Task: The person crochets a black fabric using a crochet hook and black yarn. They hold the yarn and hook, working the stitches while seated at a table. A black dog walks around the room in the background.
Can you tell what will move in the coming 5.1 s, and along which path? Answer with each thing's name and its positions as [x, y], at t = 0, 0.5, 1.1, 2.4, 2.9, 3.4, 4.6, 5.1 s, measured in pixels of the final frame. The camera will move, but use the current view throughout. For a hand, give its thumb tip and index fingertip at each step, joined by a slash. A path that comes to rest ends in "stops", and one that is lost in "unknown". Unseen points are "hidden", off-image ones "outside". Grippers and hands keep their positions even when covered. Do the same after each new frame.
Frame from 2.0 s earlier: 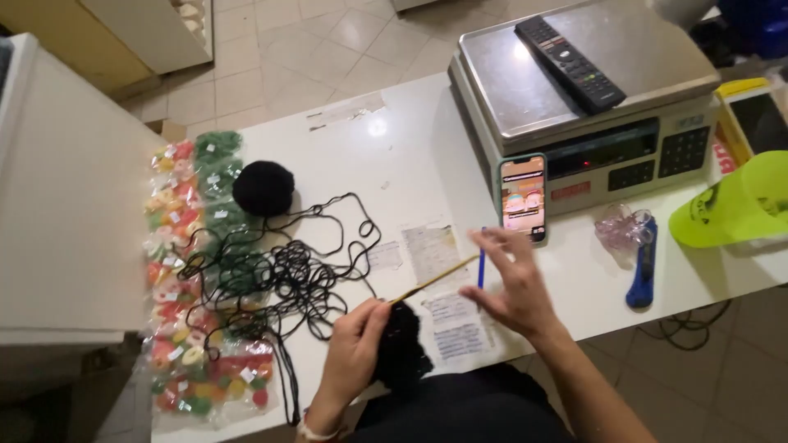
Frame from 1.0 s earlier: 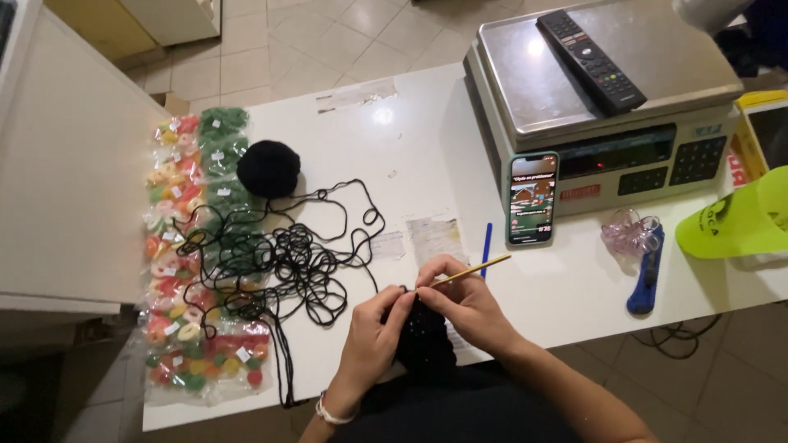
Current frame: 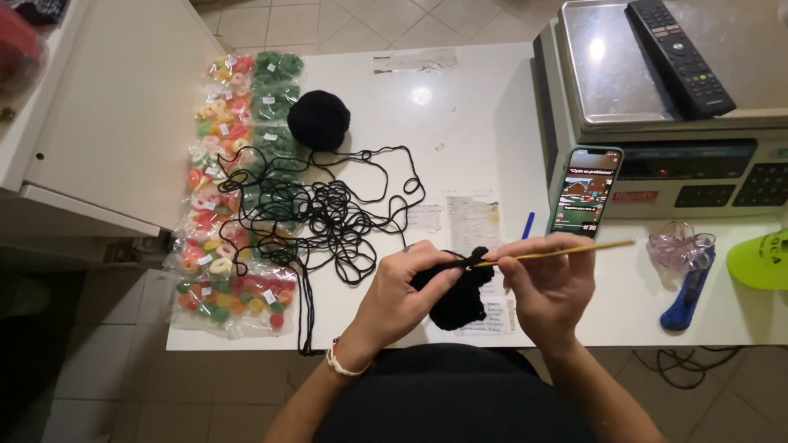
gold crochet hook: [552, 253] [525, 315] [542, 297] [541, 325] [574, 281] [520, 332] [532, 310] [546, 278]
black crocheted fabric: [458, 293] [455, 285] [464, 296] [464, 308] [468, 310] [465, 308] [453, 271] [471, 331]
left hand: [462, 273]/[464, 267] [453, 266]/[461, 254] [459, 270]/[463, 258] [465, 277]/[466, 276] [472, 286]/[473, 270] [479, 284]/[477, 260] [462, 270]/[456, 265] [482, 324]/[484, 318]
right hand: [497, 258]/[539, 241] [468, 285]/[497, 296] [507, 284]/[532, 285] [491, 305]/[507, 304] [550, 268]/[576, 271] [480, 307]/[496, 315] [495, 299]/[500, 310] [539, 280]/[556, 268]

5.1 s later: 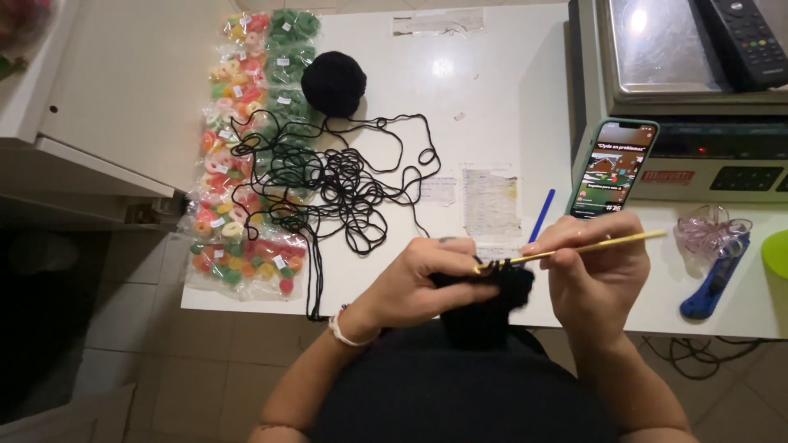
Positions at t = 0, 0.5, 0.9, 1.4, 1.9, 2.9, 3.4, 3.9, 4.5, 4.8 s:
gold crochet hook: [569, 251] [542, 237] [537, 237] [585, 248] [530, 310] [567, 243] [558, 269] [576, 239] [561, 230] [602, 253]
black crocheted fabric: [484, 302] [467, 322] [477, 288] [477, 277] [475, 262] [484, 263] [491, 268] [491, 321] [479, 302] [478, 291]
left hand: [496, 295]/[498, 289] [469, 311]/[485, 305] [489, 267]/[477, 264] [496, 264]/[489, 254] [487, 248]/[478, 243] [487, 257]/[490, 243] [487, 260]/[498, 230] [497, 308]/[503, 301] [495, 285]/[500, 283] [500, 277]/[507, 267]
right hand: [560, 253]/[580, 242] [546, 226]/[546, 214] [534, 233]/[533, 234] [548, 244]/[591, 242] [489, 279]/[519, 299] [544, 239]/[571, 239] [529, 264]/[556, 264] [562, 244]/[576, 231] [551, 224]/[563, 218] [560, 246]/[592, 247]

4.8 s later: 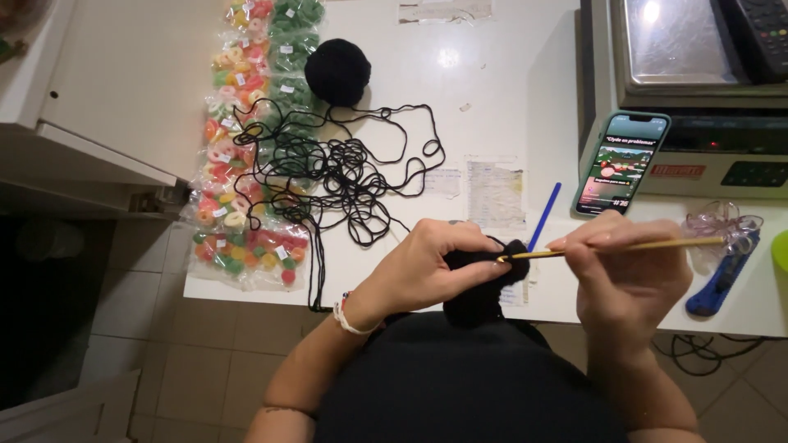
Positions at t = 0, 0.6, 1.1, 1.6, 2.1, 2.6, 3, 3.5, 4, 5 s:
gold crochet hook: [609, 249] [541, 314] [530, 272] [591, 239] [543, 288] [580, 230] [566, 219] [542, 237] [578, 216] [576, 290]
black crocheted fabric: [481, 285] [482, 265] [484, 267] [480, 265] [476, 234] [499, 300] [489, 318] [496, 287] [505, 267] [494, 273]
left hand: [504, 271]/[512, 262] [498, 254]/[496, 243] [498, 253]/[501, 239] [484, 247]/[488, 239] [493, 237]/[483, 229] [502, 286]/[490, 290] [484, 301]/[496, 292] [502, 265]/[480, 273] [497, 251]/[503, 251] [487, 241]/[488, 232]
right hand: [566, 241]/[599, 242] [510, 286]/[529, 296] [496, 248]/[510, 266] [559, 227]/[589, 236] [507, 266]/[527, 278] [566, 231]/[581, 224] [563, 213]/[570, 200] [537, 232]/[517, 239] [565, 215]/[564, 212] [533, 268]/[548, 269]

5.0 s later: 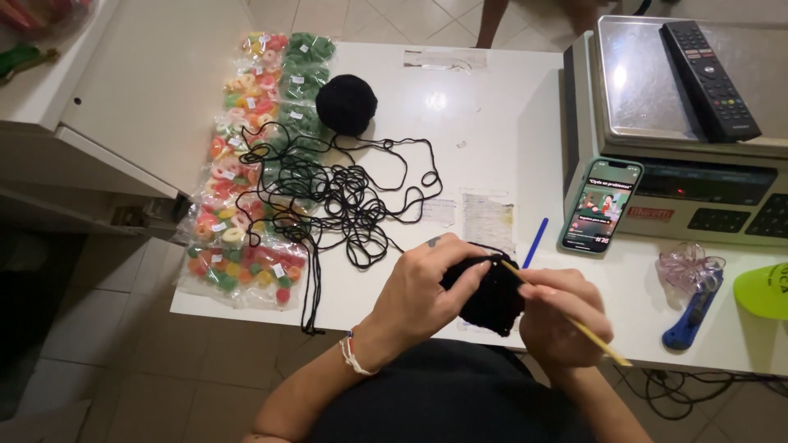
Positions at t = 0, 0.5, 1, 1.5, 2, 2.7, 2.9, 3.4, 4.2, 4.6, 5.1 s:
gold crochet hook: [566, 313] [556, 230] [502, 183] [507, 170] [505, 152] [552, 209] [525, 237] [547, 166] [520, 185] [513, 164] [517, 171]
black crocheted fabric: [490, 295] [468, 286] [444, 234] [456, 241] [469, 257] [455, 251] [447, 248] [466, 242] [465, 258] [471, 278] [473, 260]
left hand: [485, 266]/[485, 257] [453, 253]/[464, 260] [426, 214]/[422, 200] [452, 213]/[454, 194] [459, 235]/[465, 230] [448, 218]/[437, 212] [446, 216]/[435, 212] [438, 220]/[445, 215] [450, 227]/[453, 209] [465, 256]/[474, 247] [456, 230]/[452, 226]
right hand: [527, 292]/[541, 292] [527, 220]/[554, 229] [482, 182]/[500, 177] [490, 176]/[505, 169] [509, 142]/[493, 136] [504, 204]/[535, 202] [479, 234]/[489, 220] [536, 167]/[551, 160] [508, 193]/[518, 182] [520, 162]/[508, 154] [524, 158]/[525, 161]

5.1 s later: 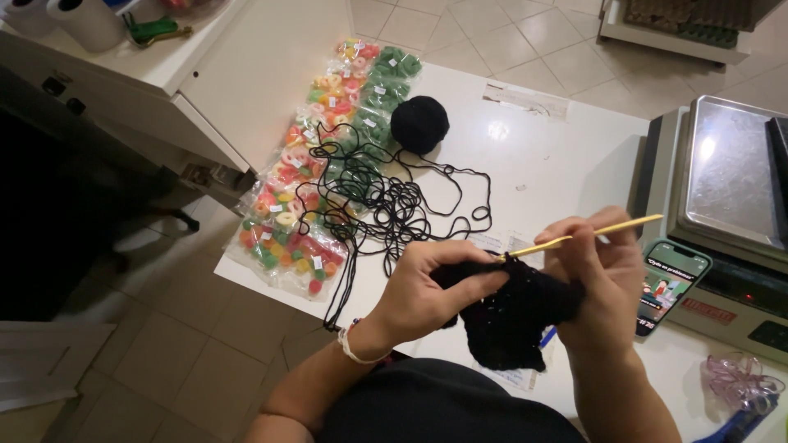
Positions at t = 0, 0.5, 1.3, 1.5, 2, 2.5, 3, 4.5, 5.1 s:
gold crochet hook: [579, 237] [590, 320] [588, 250] [586, 319] [599, 257] [587, 238] [624, 283] [555, 312] [574, 237]
black crocheted fabric: [512, 313] [502, 298] [518, 310] [511, 291] [515, 319] [514, 333] [513, 303] [499, 282] [509, 319]
left hand: [505, 280]/[501, 274] [500, 270]/[490, 262] [504, 279]/[508, 262] [495, 261]/[493, 246] [503, 291]/[510, 283] [487, 300]/[496, 299] [500, 266]/[492, 257] [490, 254]/[485, 240] [495, 292]/[492, 295]
right hand: [590, 227]/[590, 229] [542, 297]/[562, 294] [579, 246]/[586, 249] [556, 312]/[572, 301] [593, 257]/[604, 255] [599, 236]/[583, 233] [584, 271]/[615, 274] [522, 298]/[538, 292] [580, 233]/[578, 234]

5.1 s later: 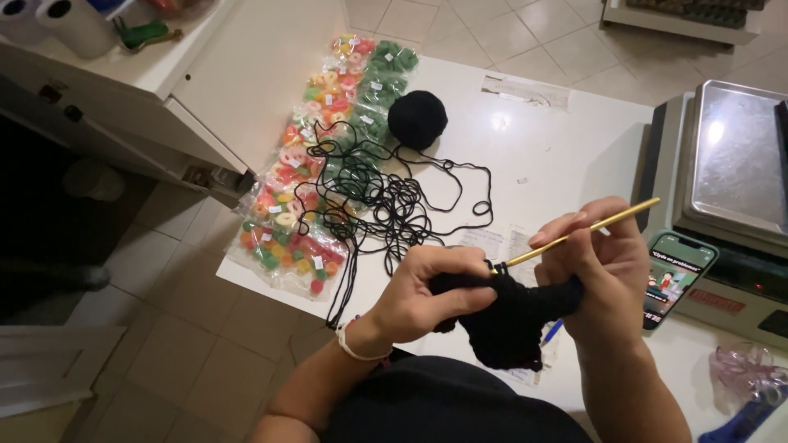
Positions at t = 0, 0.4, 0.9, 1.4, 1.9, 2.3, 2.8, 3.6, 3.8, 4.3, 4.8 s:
gold crochet hook: [574, 235] [570, 231] [603, 291] [539, 290] [578, 233] [567, 312] [601, 254] [557, 243] [542, 251] [596, 250] [543, 301]
black crocheted fabric: [508, 320] [515, 318] [509, 300] [496, 272] [526, 297] [508, 286] [528, 318] [501, 331] [521, 332] [516, 309] [493, 290]
left hand: [494, 293]/[490, 296] [500, 290]/[496, 293] [502, 267]/[489, 258] [489, 264]/[497, 253] [490, 266]/[503, 249] [493, 256]/[489, 241] [511, 297]/[516, 280] [510, 306]/[511, 305] [503, 342]/[515, 294] [476, 270]/[484, 273] [486, 272]/[476, 260]
right hand: [579, 231]/[578, 231] [579, 225]/[574, 232] [565, 278]/[592, 279] [507, 282]/[528, 278] [574, 228]/[587, 238] [528, 292]/[551, 296] [594, 254]/[608, 250] [558, 240]/[540, 240] [554, 241]/[511, 260] [571, 249]/[584, 243] [505, 286]/[526, 286]

